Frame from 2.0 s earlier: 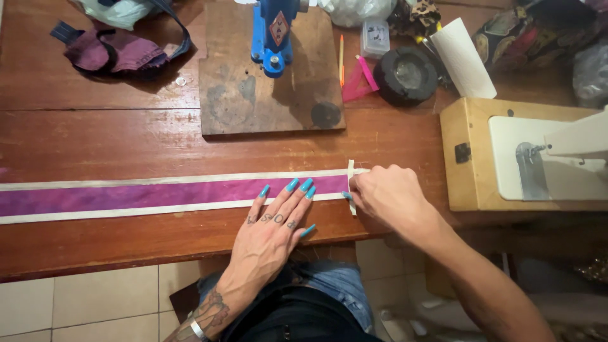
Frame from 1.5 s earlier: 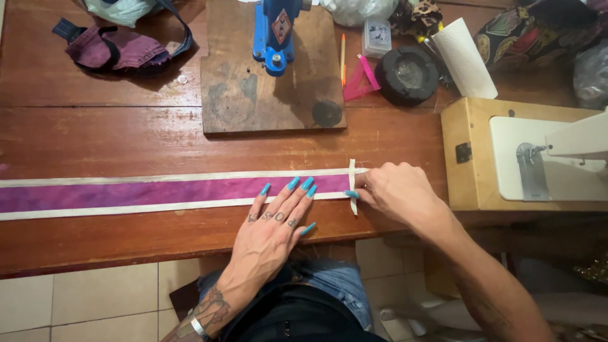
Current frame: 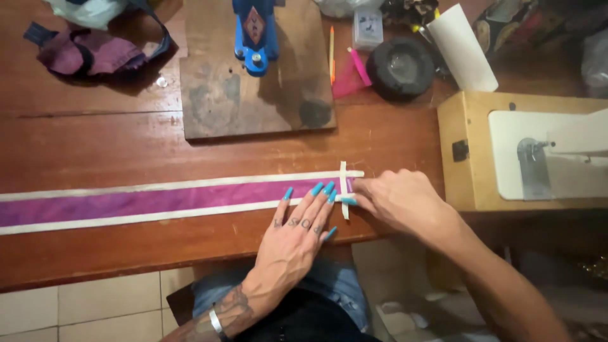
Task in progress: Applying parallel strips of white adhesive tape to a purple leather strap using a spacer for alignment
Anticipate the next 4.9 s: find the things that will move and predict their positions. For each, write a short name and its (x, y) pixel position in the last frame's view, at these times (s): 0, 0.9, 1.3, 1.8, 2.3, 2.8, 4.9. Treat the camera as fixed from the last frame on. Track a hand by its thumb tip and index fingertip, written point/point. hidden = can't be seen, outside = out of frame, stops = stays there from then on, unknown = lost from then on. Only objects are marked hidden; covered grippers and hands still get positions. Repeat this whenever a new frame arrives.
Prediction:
roll of white masking tape: hidden hidden hidden (389, 188) (420, 223) (403, 210) (341, 157)
purple leather strap with metal clasps: (157, 201) (157, 201) (157, 201) (157, 201) (153, 204) (174, 196) (247, 186)
left hand: (330, 229)/(331, 196) (344, 223)/(341, 192) (347, 224)/(344, 191) (344, 222)/(341, 195) (362, 242)/(356, 195) (352, 239)/(343, 186) outside
right hand: (348, 198)/(357, 188) (355, 195)/(363, 191) (366, 200)/(361, 194) (357, 205)/(357, 199) (397, 236)/(393, 224) (406, 224)/(401, 213) (343, 173)/(334, 157)

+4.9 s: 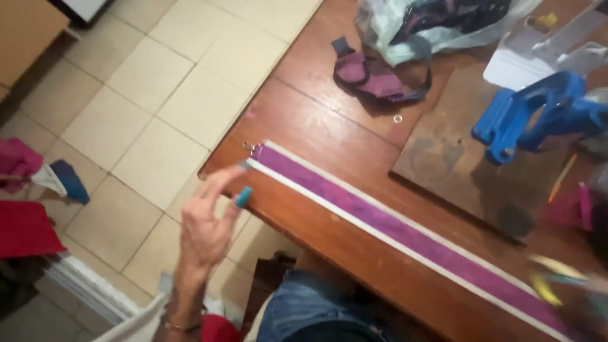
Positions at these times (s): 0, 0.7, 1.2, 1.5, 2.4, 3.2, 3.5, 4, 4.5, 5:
roll of white masking tape: (553, 282) (303, 246) (317, 220) (306, 134) hidden (291, 83) (291, 86) (288, 87) (290, 122) (440, 247)
left hand: (246, 195)/(248, 170) (289, 251)/(280, 251) (243, 234)/(239, 242) (232, 187)/(235, 190) (240, 155)/(237, 161) (240, 153)/(236, 165) (230, 163)/(217, 163) (265, 149)/(256, 128) (271, 157)/(259, 129) (263, 172)/(250, 138)
right hand: (546, 297)/(542, 276) (312, 265)/(286, 228) (312, 232)/(299, 212) (290, 139)/(294, 135) (279, 99)/(281, 97) (273, 105)/(270, 99) (275, 106)/(270, 101) (272, 107)/(267, 102) (280, 156)/(274, 152) (449, 264)/(440, 258)

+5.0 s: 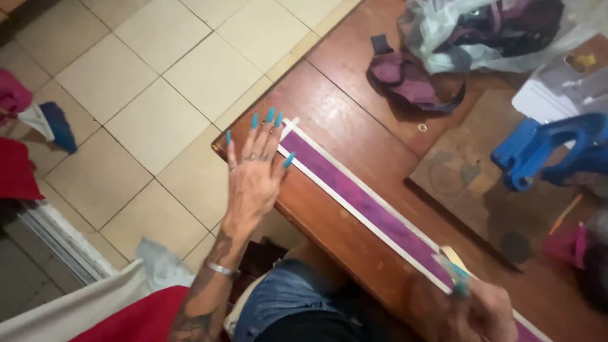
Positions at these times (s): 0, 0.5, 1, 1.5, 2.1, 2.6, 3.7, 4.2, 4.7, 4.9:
roll of white masking tape: (454, 263) (497, 319) outside outside outside outside outside outside outside (462, 305)
purple leather strap with metal clasps: (418, 252) (418, 252) (406, 251) (408, 238) stops
left hand: (291, 154)/(284, 118) (280, 166)/(274, 139) (422, 307)/(461, 288) outside outside outside outside outside (405, 272)/(425, 227) (381, 227)/(400, 182)
right hand: (462, 281)/(451, 274) (538, 339)/outside outside outside outside outside outside outside outside (510, 323)/(493, 319)

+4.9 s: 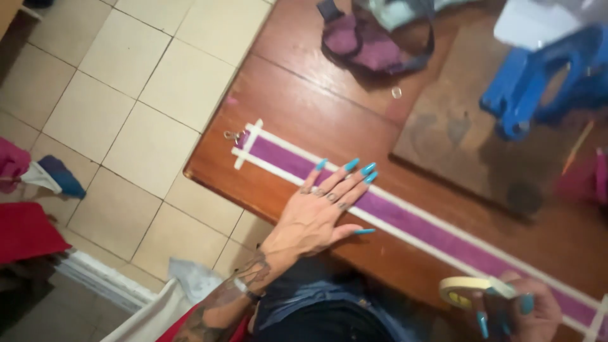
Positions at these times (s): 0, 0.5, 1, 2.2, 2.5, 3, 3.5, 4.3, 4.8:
roll of white masking tape: (470, 292) (431, 287) (364, 285) (323, 238) (325, 242) (328, 243) (348, 255) hidden hidden
left hand: (367, 233)/(374, 182) (285, 197)/(266, 154) (307, 262)/(329, 237) (281, 211)/(286, 217) (277, 200)/(292, 203) (291, 207)/(292, 215) (264, 205)/(262, 211) (231, 131)/(229, 135) (243, 121)/(236, 125)
right hand: (523, 305)/(506, 300) (473, 284)/(466, 284) (358, 283)/(353, 276) (309, 242)/(304, 224) (309, 245)/(306, 229) (314, 246)/(309, 230) (333, 250)/(322, 234) (315, 177)/(323, 184) (312, 167)/(328, 184)

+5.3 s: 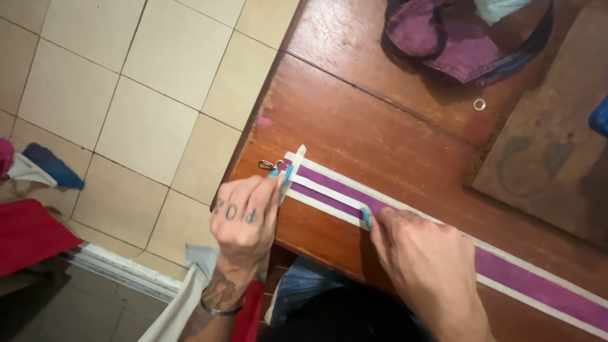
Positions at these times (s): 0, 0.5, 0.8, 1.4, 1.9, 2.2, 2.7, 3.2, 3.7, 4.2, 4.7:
left hand: (283, 177)/(275, 182) (294, 204)/(293, 198) (272, 197)/(262, 189) (289, 176)/(274, 177) (288, 174)/(273, 178) (286, 168)/(274, 177) (286, 166)/(278, 178) (287, 166)/(278, 178) (286, 168)/(278, 176) (282, 167)/(277, 181) (289, 171)/(262, 168)

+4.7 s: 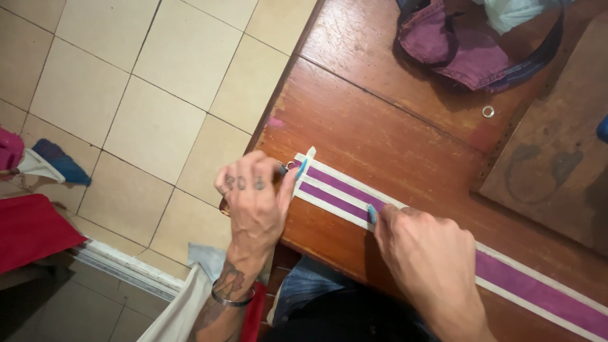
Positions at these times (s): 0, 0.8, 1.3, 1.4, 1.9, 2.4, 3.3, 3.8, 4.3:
left hand: (299, 170)/(274, 166) (314, 217)/(316, 182) (304, 212)/(315, 183) (303, 213)/(315, 184) (334, 228)/(341, 192) (329, 229)/(344, 196) (333, 233)/(349, 201) (329, 232)/(344, 199) (369, 256)/(374, 216)
right hand: (379, 218)/(400, 239) (380, 220)/(397, 239) (386, 225)/(405, 246) (387, 224)/(403, 245) (392, 233)/(410, 241) (550, 324)/(532, 309) (540, 312)/(551, 305) (529, 306)/(547, 307) (531, 299)/(543, 311)

